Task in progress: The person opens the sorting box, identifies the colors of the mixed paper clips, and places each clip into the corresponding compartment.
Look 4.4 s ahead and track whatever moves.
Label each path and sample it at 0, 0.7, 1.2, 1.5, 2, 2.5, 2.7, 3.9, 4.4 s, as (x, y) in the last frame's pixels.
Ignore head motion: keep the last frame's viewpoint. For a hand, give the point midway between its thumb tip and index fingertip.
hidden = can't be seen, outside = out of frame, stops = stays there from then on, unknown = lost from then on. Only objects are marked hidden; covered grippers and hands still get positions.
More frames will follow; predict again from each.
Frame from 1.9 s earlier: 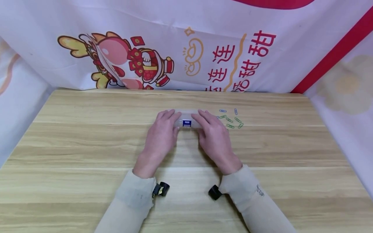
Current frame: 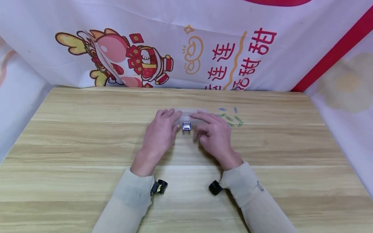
left hand: (177, 119) (176, 119) (177, 120) (177, 120) (176, 120) (176, 120) (174, 118) (170, 118) (169, 118)
right hand: (195, 128) (194, 125) (196, 120) (196, 120) (196, 121) (198, 122) (197, 122) (199, 123) (203, 108)

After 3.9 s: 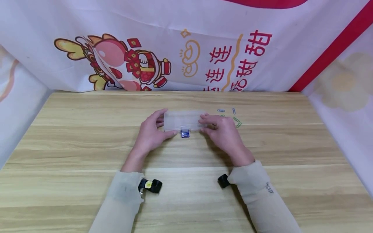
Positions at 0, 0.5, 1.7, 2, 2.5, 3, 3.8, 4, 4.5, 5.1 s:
green paper clip: hidden hidden hidden hidden hidden (226, 132) (226, 132) (226, 131) (225, 131) (222, 124)
right hand: (197, 125) (201, 110) (201, 106) (201, 106) (206, 104) (225, 115) (224, 133) (225, 132) (225, 132) (221, 126)

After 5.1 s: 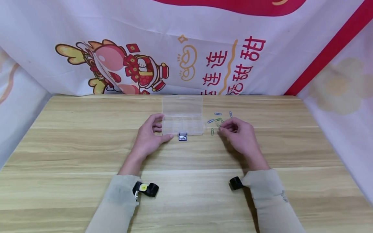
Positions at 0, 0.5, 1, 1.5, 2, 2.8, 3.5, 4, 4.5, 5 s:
green paper clip: (219, 126) (203, 126) (199, 126) (196, 129) stops
right hand: (218, 128) (204, 127) (199, 127) (199, 127) (199, 128) (199, 128) (220, 126) (212, 130) stops

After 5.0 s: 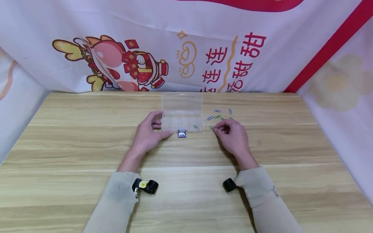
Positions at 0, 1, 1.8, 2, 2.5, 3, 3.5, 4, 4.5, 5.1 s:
green paper clip: (212, 127) (209, 121) (197, 125) stops
right hand: (212, 128) (209, 121) (199, 123) (199, 123) (199, 124) (198, 124) (199, 124) (215, 118) (238, 116) (234, 123)

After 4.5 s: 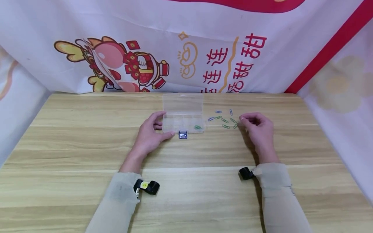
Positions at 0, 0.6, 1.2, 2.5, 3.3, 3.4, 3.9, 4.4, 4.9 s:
green paper clip: (236, 126) (236, 126) (235, 126) (235, 124) (222, 121) (214, 123) (206, 125) (198, 127) (198, 127)
right hand: (239, 116) (235, 123) (235, 124) (235, 122) (221, 121) (215, 122) unknown

